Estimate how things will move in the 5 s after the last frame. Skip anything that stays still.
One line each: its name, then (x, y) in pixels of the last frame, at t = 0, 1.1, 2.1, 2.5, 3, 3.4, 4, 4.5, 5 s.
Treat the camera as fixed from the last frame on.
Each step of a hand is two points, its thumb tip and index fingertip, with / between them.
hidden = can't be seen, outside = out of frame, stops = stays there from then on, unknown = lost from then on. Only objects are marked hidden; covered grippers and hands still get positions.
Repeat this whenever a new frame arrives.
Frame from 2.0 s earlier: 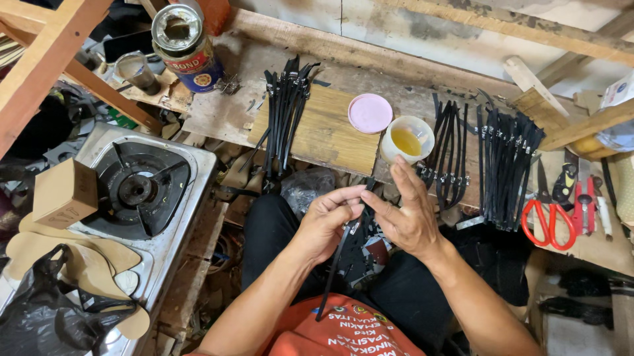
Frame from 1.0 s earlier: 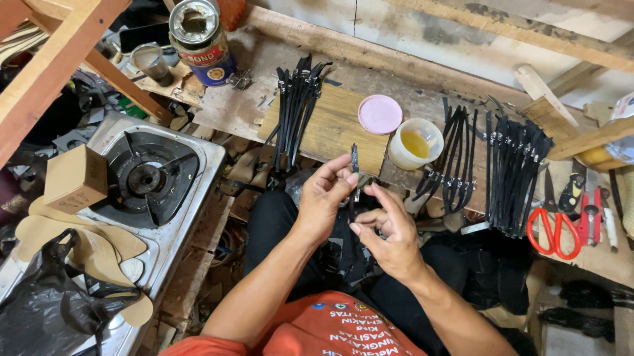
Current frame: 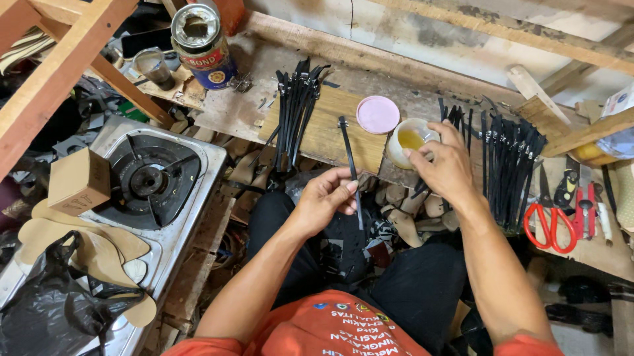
black strap with metal buckle: (352, 166) (344, 134) (371, 227) (381, 223) (483, 157) (487, 156) (477, 178) stops
left hand: (352, 186)/(360, 174) (328, 120)/(338, 114) (381, 217)/(392, 212) (380, 206)/(391, 199) (363, 132)/(360, 129) (363, 136)/(361, 132) (374, 142)/(363, 154) (335, 132)/(317, 130) (328, 130)/(319, 128)
right hand: (408, 155)/(416, 154) (354, 176)/(337, 169) (428, 199)/(415, 184) (434, 217)/(425, 203) (497, 145)/(514, 125) (485, 150)/(499, 132) (416, 204)/(419, 191) (416, 243)/(416, 231) (392, 243)/(391, 232)

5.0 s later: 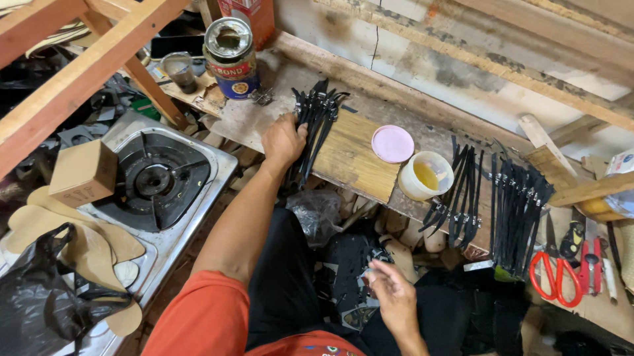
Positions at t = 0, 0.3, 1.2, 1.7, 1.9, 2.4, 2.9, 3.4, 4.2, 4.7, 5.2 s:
black strap with metal buckle: hidden hidden hidden hidden hidden (338, 163) (345, 199) (332, 195) (348, 285) (360, 300) (356, 301)
left hand: (308, 119)/(297, 116) (304, 108)/(293, 111) (297, 96)/(289, 102) (294, 101)/(285, 107) (298, 108)/(291, 112) (346, 152)/(341, 156) (339, 162)/(346, 156) (332, 187)/(339, 183) (364, 249)/(368, 241) (373, 262)/(380, 249) (370, 274)/(381, 252)
right hand: (371, 273)/(372, 259) (374, 189)/(378, 177) (361, 148)/(366, 137) (359, 155)/(370, 137) (361, 163)/(368, 147) (366, 170)/(374, 153) (358, 244)/(369, 218) (378, 259)/(383, 237) (417, 225)/(425, 229) (388, 264)/(389, 248) (398, 260)/(395, 248)

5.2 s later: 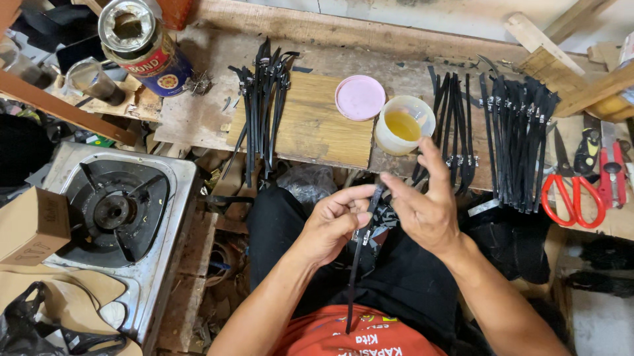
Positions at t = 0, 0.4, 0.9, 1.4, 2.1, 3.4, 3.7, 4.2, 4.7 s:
black strap with metal buckle: (357, 252) (355, 248) (383, 194) (330, 157) (337, 150) (389, 207) (493, 127) (497, 133) (499, 127)
left hand: (366, 218)/(374, 189) (359, 207)/(363, 182) (380, 228)/(383, 220) (338, 181)/(344, 177) (346, 175)/(353, 167) (351, 202)/(359, 176) (332, 150)/(327, 133) (331, 154)/(331, 142) (257, 79)/(241, 68)
right hand: (396, 193)/(386, 179) (395, 195)/(391, 178) (385, 194)/(414, 147) (404, 150)/(415, 138) (369, 210)/(353, 197) (437, 233)/(422, 212) (480, 136)/(509, 92) (469, 131)/(509, 91) (480, 162)/(503, 129)

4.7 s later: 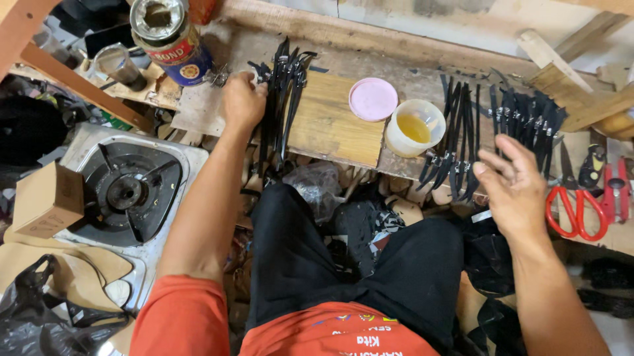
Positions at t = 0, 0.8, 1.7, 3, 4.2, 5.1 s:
black strap with metal buckle: hidden (260, 111) (360, 233) (353, 241) (346, 255) (344, 255)
left hand: (273, 76)/(259, 65) (262, 82)/(263, 61) (359, 211)/(368, 190) (363, 209)/(370, 187) (355, 229)/(375, 197) (353, 230)/(374, 196)
right hand: (478, 168)/(502, 139) (435, 157)/(439, 137) (392, 172)/(392, 150) (387, 197)/(372, 183) (396, 194)/(380, 178) (391, 190)/(370, 189)

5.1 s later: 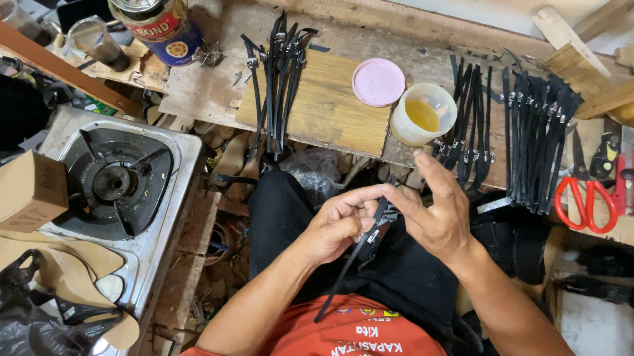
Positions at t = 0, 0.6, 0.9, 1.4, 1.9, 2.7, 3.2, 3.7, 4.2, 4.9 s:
black strap with metal buckle: (355, 252) (368, 194) (387, 170) (352, 143) (362, 149) (376, 221) (514, 138) (509, 136) (520, 130) (520, 130)
black strap with metal buckle: (258, 96) (258, 96) (258, 96) (258, 96) (258, 96) (258, 96) (258, 96) (258, 96) (259, 105) (235, 110)
left hand: (363, 226)/(385, 190) (355, 174)/(350, 143) (381, 224)/(383, 222) (352, 163)/(360, 161) (363, 161)/(371, 159) (350, 217)/(360, 209) (339, 151)/(335, 128) (337, 164)/(336, 137) (263, 70)/(252, 62) (234, 72)/(233, 39)
right hand: (405, 185)/(384, 185) (373, 211)/(397, 164) (388, 185)/(420, 133) (417, 139)/(426, 132) (382, 196)/(367, 179) (417, 224)/(389, 206) (509, 128)/(530, 91) (497, 116)/(524, 81) (480, 158)/(489, 130) (451, 157)/(454, 134)

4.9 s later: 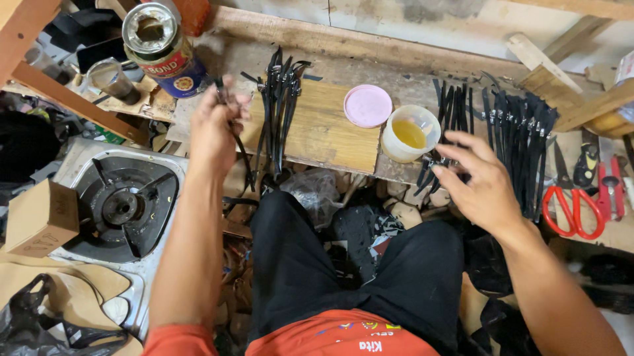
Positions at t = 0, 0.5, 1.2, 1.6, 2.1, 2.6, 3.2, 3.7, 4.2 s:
black strap with metal buckle: (236, 136) (306, 216) (356, 220) (363, 229) (355, 236) (353, 238) (352, 231) (355, 239) (370, 206)
left hand: (235, 103)/(234, 74) (305, 195)/(309, 187) (368, 201)/(373, 179) (371, 211)/(381, 181) (369, 218)/(379, 187) (366, 219)/(376, 190) (362, 211)/(369, 184) (364, 220)/(376, 190) (363, 198)/(362, 174)
right hand: (437, 171)/(438, 149) (400, 159)/(415, 142) (384, 202)/(382, 175) (397, 189)/(383, 177) (402, 188)/(390, 176) (399, 183)/(388, 167) (389, 200)/(386, 177) (403, 189)/(385, 173) (375, 203)/(418, 146)

